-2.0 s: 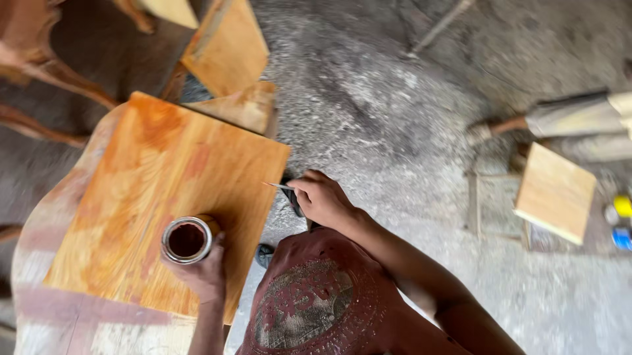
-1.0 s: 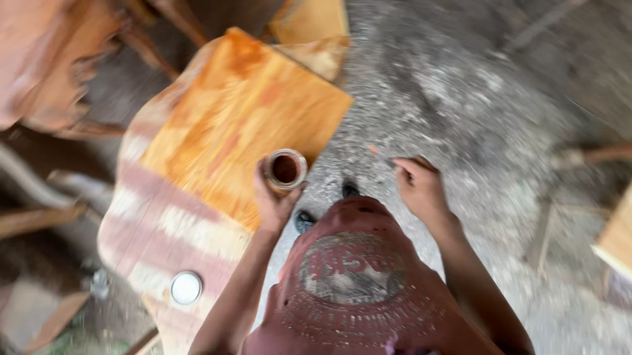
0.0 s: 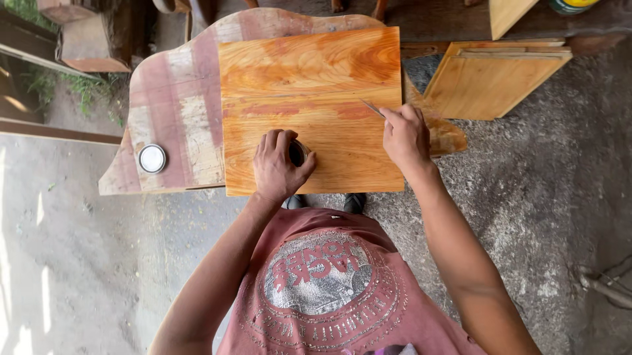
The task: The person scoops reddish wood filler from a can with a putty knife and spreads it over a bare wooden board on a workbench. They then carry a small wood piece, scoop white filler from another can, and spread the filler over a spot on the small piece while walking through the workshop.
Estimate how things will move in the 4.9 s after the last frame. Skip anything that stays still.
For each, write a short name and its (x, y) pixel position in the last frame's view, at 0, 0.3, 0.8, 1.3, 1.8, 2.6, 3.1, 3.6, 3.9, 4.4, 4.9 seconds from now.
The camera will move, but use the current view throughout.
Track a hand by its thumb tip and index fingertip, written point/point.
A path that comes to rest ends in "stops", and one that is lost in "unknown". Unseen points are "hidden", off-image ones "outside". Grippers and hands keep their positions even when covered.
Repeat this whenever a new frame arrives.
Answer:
yellow can of reddish wood filler: (295, 153) (295, 153) (296, 156) (302, 155) (305, 149) (296, 161) (296, 160) (295, 156) (298, 157) (317, 147) (316, 146)
metal putty knife: (377, 110) (361, 100) (371, 104) (352, 118) (358, 124) (356, 124) (372, 118) (370, 120) (379, 122) (410, 125) (407, 120)
left hand: (312, 154)/(295, 136) (311, 154)/(294, 137) (313, 159)/(294, 139) (312, 161)/(298, 146) (320, 158)/(300, 137) (305, 165)/(292, 142) (306, 161)/(293, 142) (309, 161)/(293, 140) (308, 168)/(290, 130) (335, 146)/(311, 138) (333, 143)/(311, 125)
right hand: (386, 120)/(381, 110) (373, 112)/(366, 101) (373, 117)/(368, 107) (363, 127)/(353, 116) (364, 133)/(361, 121) (362, 130)/(356, 118) (377, 124)/(371, 112) (380, 128)/(375, 116) (387, 132)/(382, 120) (419, 136)/(418, 124) (418, 130)/(415, 121)

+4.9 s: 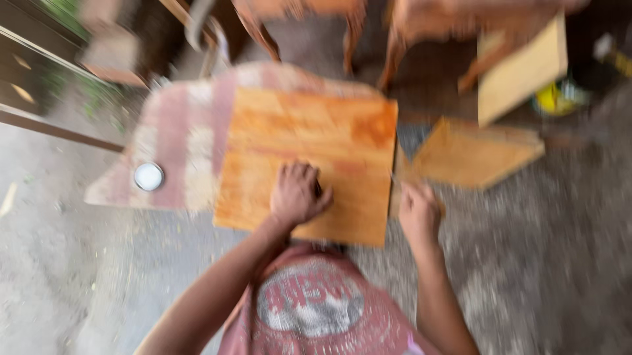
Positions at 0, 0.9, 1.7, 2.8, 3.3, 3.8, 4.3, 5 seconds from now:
yellow can of reddish wood filler: (316, 189) (317, 195) (317, 194) (317, 196) (318, 195) (318, 195) (319, 194) (306, 199)
metal putty knife: (398, 181) (388, 168) (399, 170) (382, 169) (377, 175) (372, 174) (370, 160) (387, 164)
left hand: (332, 190)/(315, 171) (331, 194)/(315, 183) (331, 193)/(314, 182) (331, 195)/(313, 185) (331, 195)/(314, 185) (332, 195)/(315, 186) (332, 193)/(314, 184) (313, 218)/(307, 174)
right hand: (406, 192)/(405, 184) (394, 187)/(394, 176) (404, 187)/(403, 176) (393, 177)/(385, 169) (388, 186)/(382, 177) (383, 186)/(378, 177) (379, 170)/(375, 161) (391, 178)/(389, 167)

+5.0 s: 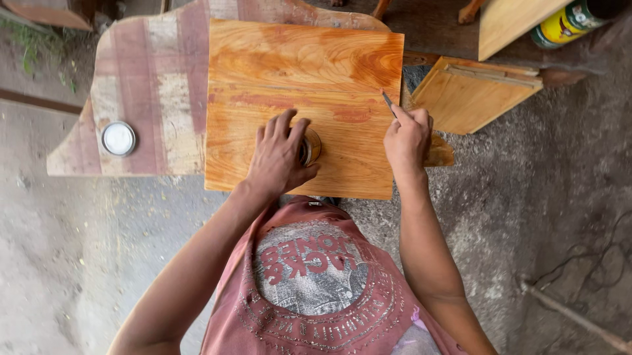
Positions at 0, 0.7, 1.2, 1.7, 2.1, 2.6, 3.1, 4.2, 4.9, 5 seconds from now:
yellow can of reddish wood filler: (307, 148) (234, 153) (237, 147) (233, 152) (177, 146) (179, 152) (178, 148) (167, 116) (167, 130) (164, 128)
metal putty knife: (390, 105) (348, 109) (337, 105) (342, 112) (297, 102) (299, 151) (372, 192) (307, 166) (179, 130) (179, 130)
left hand: (316, 168)/(307, 119) (245, 174)/(242, 122) (241, 173)/(223, 114) (235, 177)/(221, 127) (192, 167)/(163, 125) (197, 171)/(164, 131) (193, 170)/(169, 125) (186, 134)/(148, 99) (193, 159)/(161, 108) (194, 158)/(158, 107)
right hand: (395, 120)/(393, 108) (353, 123)/(353, 108) (339, 116)/(337, 101) (343, 119)/(342, 104) (302, 112)/(298, 101) (305, 165)/(303, 152) (370, 206)/(376, 195) (311, 180)/(311, 166) (183, 146)/(185, 128) (183, 149)/(187, 137)

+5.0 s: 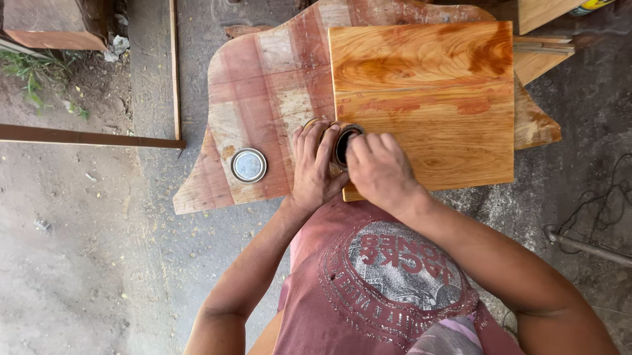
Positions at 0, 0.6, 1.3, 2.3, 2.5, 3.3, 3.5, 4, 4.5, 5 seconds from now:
yellow can of reddish wood filler: (338, 144) (319, 142) (310, 141) stops
metal putty knife: (353, 143) (351, 144) (434, 164) (541, 187) (549, 186) (520, 184) (486, 158) (440, 116) (437, 115) (434, 113)
orange-toned wooden board: (423, 108) (423, 108) (423, 108) (517, 64) (503, 66) (455, 111) stops
left hand: (351, 168)/(334, 124) (329, 155)/(302, 121) (314, 168)/(264, 140) (519, 74)/(519, 64) (503, 24)/(501, 13) (372, 129)/(363, 119) (371, 122)/(362, 119) (375, 123)/(361, 128) stops
right hand: (355, 161)/(355, 149) (374, 153)/(368, 141) (448, 172)/(449, 167) (540, 203)/(542, 199) (546, 202)/(549, 198) (526, 195)/(530, 188) (497, 164)/(495, 155) (453, 126)/(447, 116) (454, 125)/(444, 116) (449, 120)/(443, 114)

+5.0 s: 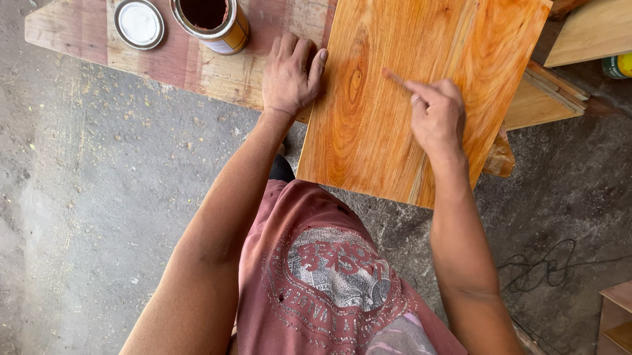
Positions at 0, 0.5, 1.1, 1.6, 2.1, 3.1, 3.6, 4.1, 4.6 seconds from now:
metal putty knife: (399, 81) (374, 71) (404, 39) (399, 38) (399, 52) (406, 12) (415, 6) (429, 13) (388, 59)
left hand: (325, 50)/(311, 52) (324, 50)/(312, 53) (328, 53)/(311, 56) (328, 55)/(310, 56) (330, 59)/(309, 57) (332, 61)/(310, 57) (333, 62)/(310, 57) (331, 61)/(309, 56) (314, 67)/(293, 39)
right hand: (411, 97)/(408, 87) (390, 86)/(384, 72) (416, 52)/(413, 37) (411, 52)/(406, 39) (409, 67)/(405, 55) (422, 25)/(414, 11) (427, 21)/(420, 11) (444, 27)/(435, 17) (397, 70)/(393, 55)

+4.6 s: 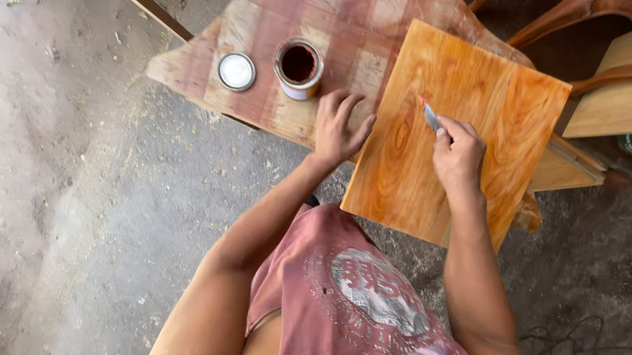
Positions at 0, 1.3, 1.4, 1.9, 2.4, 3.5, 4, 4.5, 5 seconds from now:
yellow can of reddish wood filler: (298, 69) (298, 69) (298, 69) (308, 73) (429, 172) hidden hidden hidden hidden
metal putty knife: (433, 118) (350, 117) (340, 135) (470, 221) (602, 342) outside outside outside outside
round metal can lid: (236, 71) (225, 52) (249, 51) (302, 49) hidden hidden hidden hidden hidden
left hand: (370, 119)/(357, 95) (248, 66)/(217, 23) (271, 75)/(242, 21) (311, 72)/(319, 37) (562, 233)/(570, 229) outside outside outside outside
right hand: (440, 128)/(437, 115) (352, 138)/(357, 121) (337, 148)/(344, 129) (467, 237)/(478, 222) (596, 350)/(597, 354) outside outside outside outside

